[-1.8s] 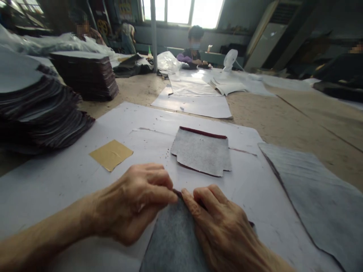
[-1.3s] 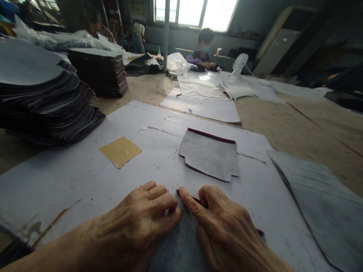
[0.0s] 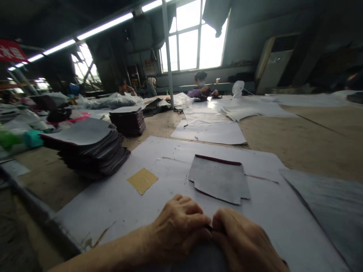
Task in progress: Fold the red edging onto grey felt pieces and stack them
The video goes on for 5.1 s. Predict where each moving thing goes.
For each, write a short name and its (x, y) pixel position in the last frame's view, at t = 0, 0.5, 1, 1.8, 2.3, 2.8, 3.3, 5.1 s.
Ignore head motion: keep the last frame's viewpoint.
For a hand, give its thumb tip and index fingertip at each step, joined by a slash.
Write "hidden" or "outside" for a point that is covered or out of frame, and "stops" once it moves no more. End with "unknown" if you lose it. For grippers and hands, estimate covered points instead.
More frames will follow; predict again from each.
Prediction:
grey felt piece with red edge: (204, 257) (205, 238) (221, 243) (229, 185) (226, 182) (231, 185) stops
left hand: (205, 230)/(209, 225) (205, 227)/(202, 225) (195, 208)/(194, 212) (202, 155)/(197, 156) (200, 155)/(200, 156) (205, 157)/(202, 151) (220, 178)/(225, 166) unknown

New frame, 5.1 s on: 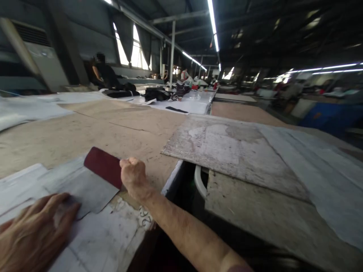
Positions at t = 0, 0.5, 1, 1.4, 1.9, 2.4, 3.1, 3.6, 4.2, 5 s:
grey felt piece with red edge: (107, 168) (167, 142) outside hidden hidden hidden hidden hidden hidden hidden
right hand: (116, 163)/(122, 157) (173, 124)/(165, 130) unknown

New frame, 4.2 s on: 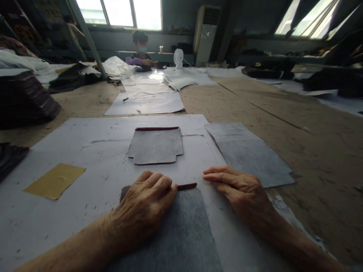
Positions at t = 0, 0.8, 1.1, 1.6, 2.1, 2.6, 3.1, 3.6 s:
grey felt piece with red edge: (167, 236) (152, 233) (145, 232) (141, 225) (137, 220) (134, 221) (135, 224) (136, 225)
left hand: (166, 193)/(179, 188) (140, 195)/(156, 192) (145, 196)/(156, 196) (121, 193)/(136, 193) (125, 199)/(137, 201) (106, 212)/(122, 215) (106, 214)/(114, 220) (107, 215)/(124, 213)
right hand: (217, 178)/(205, 179) (185, 196)/(170, 188) (171, 199)/(164, 188) (167, 201)/(153, 192) (144, 197)/(138, 197) (145, 196)/(128, 186) (147, 198)/(122, 190) (149, 195)/(128, 194)

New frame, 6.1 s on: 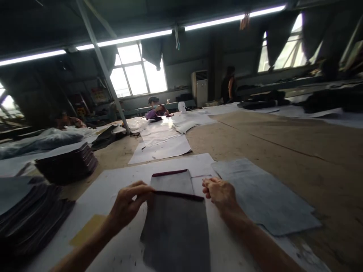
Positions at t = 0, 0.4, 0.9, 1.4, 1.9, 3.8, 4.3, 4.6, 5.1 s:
grey felt piece with red edge: (176, 230) (169, 192) stops
grey felt piece with red edge: (264, 194) (264, 194) (264, 194) (264, 194) (251, 188) hidden hidden (165, 252) outside
left hand: (150, 193)/(154, 194) (157, 174)/(156, 174) (155, 174)/(156, 173) (205, 224)/(210, 209) (208, 225)/(219, 215) unknown
right hand: (201, 177)/(201, 184) (199, 179)/(200, 185) (198, 179)/(200, 186) (236, 175)/(240, 177) (261, 220)/(256, 225) unknown

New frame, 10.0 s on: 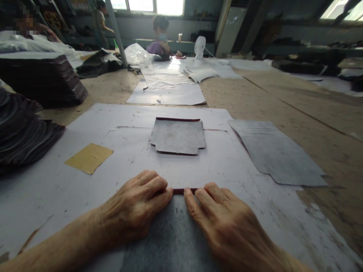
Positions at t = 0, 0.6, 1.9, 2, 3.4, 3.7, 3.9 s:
grey felt piece with red edge: (173, 238) (165, 231) (155, 228) (156, 229) (182, 200) (184, 187) (190, 151)
left hand: (159, 197)/(176, 195) (138, 193)/(157, 189) (120, 229)/(142, 212) (121, 230)/(142, 212) unknown
right hand: (201, 206)/(185, 193) (183, 204)/(167, 191) (167, 199)/(135, 190) (168, 197)/(135, 193) (209, 179)/(211, 189) (215, 165)/(228, 174) (245, 132)/(232, 145)

